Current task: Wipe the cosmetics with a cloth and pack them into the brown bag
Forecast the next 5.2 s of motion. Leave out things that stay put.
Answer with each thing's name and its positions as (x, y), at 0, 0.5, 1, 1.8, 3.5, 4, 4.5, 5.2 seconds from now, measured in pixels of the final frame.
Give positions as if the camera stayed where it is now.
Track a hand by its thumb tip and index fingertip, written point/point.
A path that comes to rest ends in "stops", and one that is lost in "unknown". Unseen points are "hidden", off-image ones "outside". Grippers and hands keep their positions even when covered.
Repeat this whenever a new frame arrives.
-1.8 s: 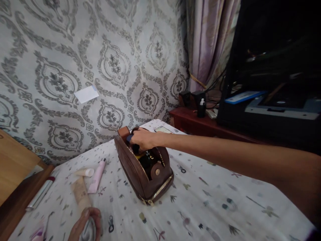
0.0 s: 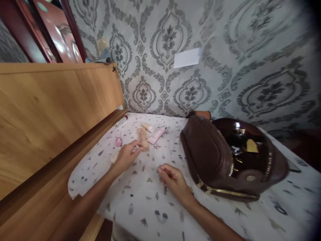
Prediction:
crumpled white cloth: (134, 150) (141, 157) (147, 165) (154, 156) hidden (158, 162) (158, 155) (159, 162)
small cream jar with yellow lid: (114, 159) (131, 161) (151, 163) (168, 158) (163, 165) (165, 164) (168, 163) (168, 166)
right hand: (158, 168)/(161, 177) (158, 172)/(161, 178) (170, 171)/(160, 159) (173, 158)/(170, 151) (161, 174)/(164, 162) (164, 169)/(168, 164) (163, 165)/(166, 159) (162, 167)/(166, 161)

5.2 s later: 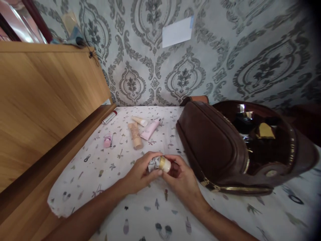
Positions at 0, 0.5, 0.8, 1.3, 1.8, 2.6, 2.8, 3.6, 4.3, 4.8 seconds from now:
crumpled white cloth: (154, 164) (149, 163) (150, 164) (149, 163) (149, 162) (148, 159) (145, 151) (153, 161) stops
left hand: (161, 169)/(163, 155) (159, 163)/(157, 166) (162, 169)/(161, 156) (161, 165)/(158, 164) (161, 168)/(157, 159) (159, 164)/(158, 153) (149, 152)/(151, 144) (156, 158)/(159, 149) (158, 159)/(159, 152) unknown
right hand: (158, 168)/(162, 159) (158, 172)/(160, 165) (158, 170)/(161, 163) (158, 173)/(160, 164) (157, 171)/(160, 162) (158, 170)/(160, 158) (161, 163)/(162, 155) (157, 168)/(161, 158) (159, 172)/(159, 158) (168, 164)/(164, 161)

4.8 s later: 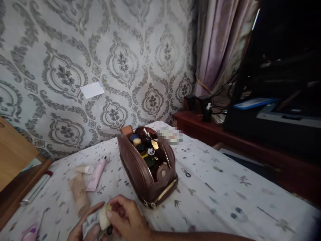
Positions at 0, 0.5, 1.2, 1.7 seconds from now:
crumpled white cloth: (89, 226) (90, 222) (81, 228) (83, 236)
right hand: (105, 214)/(106, 211) (106, 224)/(103, 206) (101, 217)/(103, 203) (111, 228)/(104, 205)

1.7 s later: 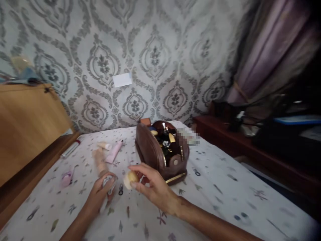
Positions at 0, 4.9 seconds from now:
crumpled white cloth: (107, 186) (98, 159)
small cream jar with yellow lid: (130, 179) (163, 144)
left hand: (116, 176)/(115, 180) (101, 157)/(102, 159)

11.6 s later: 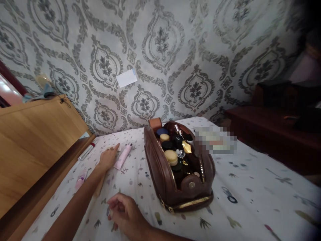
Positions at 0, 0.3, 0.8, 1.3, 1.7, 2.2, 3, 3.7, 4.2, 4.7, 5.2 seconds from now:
large beige tube: (100, 183) (100, 183) (100, 183) (100, 183) (100, 183) (100, 183) (100, 183) (100, 183) (100, 183) (100, 183) (93, 181)
pink tube: (123, 157) (123, 157) (123, 157) (123, 157) (123, 157) (123, 157) (123, 157) (123, 157) (118, 166) (101, 185) (80, 209)
left hand: (113, 153)/(118, 145) (115, 153)/(118, 147) (115, 153)/(116, 147) (111, 152)/(114, 144) (117, 151)/(115, 146) (118, 149)/(117, 146) (116, 150)/(114, 144) (118, 151)/(117, 149) (119, 162)/(121, 162) (114, 184)/(113, 179) (97, 166)/(96, 167)
right hand: (111, 216)/(107, 208) (111, 215)/(108, 207) (112, 216)/(108, 210) (107, 217)/(106, 211) (106, 217)/(107, 211) (108, 217)/(106, 211) (105, 216)/(106, 211) (103, 217)/(105, 213) (109, 201)/(112, 195) (109, 200)/(115, 187) (107, 201)/(112, 192)

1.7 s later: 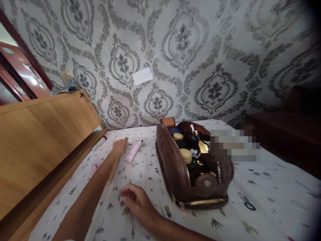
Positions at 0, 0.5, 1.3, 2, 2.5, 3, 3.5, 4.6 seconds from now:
large beige tube: (113, 171) (113, 171) (113, 171) (113, 171) (113, 171) (113, 171) (107, 169) (113, 186)
pink tube: (133, 151) (133, 151) (133, 151) (133, 151) (131, 158) (119, 172) (108, 186) (108, 186)
left hand: (128, 145)/(127, 140) (130, 144)/(128, 141) (127, 144)/(125, 138) (130, 146)/(128, 143) (131, 155)/(132, 156) (126, 175)/(125, 170) (111, 156)/(110, 158) (110, 151)/(108, 153)
right hand: (121, 201)/(121, 197) (122, 202)/(120, 196) (120, 200)/(120, 196) (119, 200)/(119, 197) (124, 187)/(125, 183) (125, 186)/(128, 177) (123, 187)/(125, 180) (115, 208)/(114, 196)

